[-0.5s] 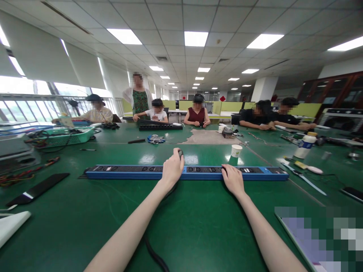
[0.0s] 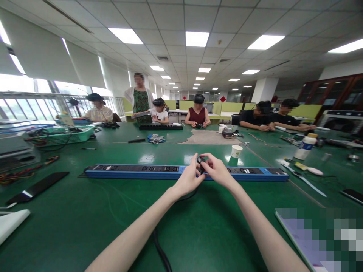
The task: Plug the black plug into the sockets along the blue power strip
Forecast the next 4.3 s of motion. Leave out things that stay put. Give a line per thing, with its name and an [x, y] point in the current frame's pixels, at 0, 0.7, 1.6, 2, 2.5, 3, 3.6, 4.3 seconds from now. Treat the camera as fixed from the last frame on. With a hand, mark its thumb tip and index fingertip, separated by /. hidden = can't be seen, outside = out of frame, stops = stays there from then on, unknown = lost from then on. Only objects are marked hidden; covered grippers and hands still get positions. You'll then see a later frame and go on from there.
black plug with power cord: [200, 161] [208, 166] [206, 167] [206, 166] [225, 157] [227, 168] [228, 168] [225, 165]
left hand: [206, 174]/[199, 153] [184, 172]/[185, 164] [184, 171]/[185, 167] stops
right hand: [203, 162]/[200, 157] [209, 168]/[208, 167] [208, 168]/[208, 168] [205, 167]/[207, 166] [225, 156]/[225, 155] [228, 165]/[227, 165] [227, 169]/[226, 167] [224, 162]/[226, 164]

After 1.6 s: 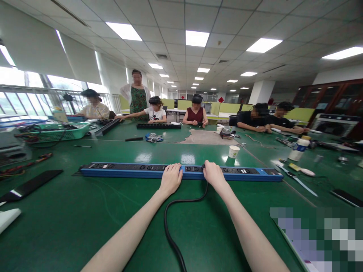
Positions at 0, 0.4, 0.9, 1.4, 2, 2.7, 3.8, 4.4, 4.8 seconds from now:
black plug with power cord: [205, 167] [204, 166] [224, 158] [225, 168] [226, 168] [223, 165] [219, 165] stops
right hand: [206, 168]/[206, 167] [204, 167]/[205, 166] [223, 156]/[223, 156] [226, 165]/[225, 165] [225, 169]/[225, 167] [222, 162]/[224, 164] [216, 162]/[221, 164] [216, 162]/[221, 165] [217, 159]/[221, 163]

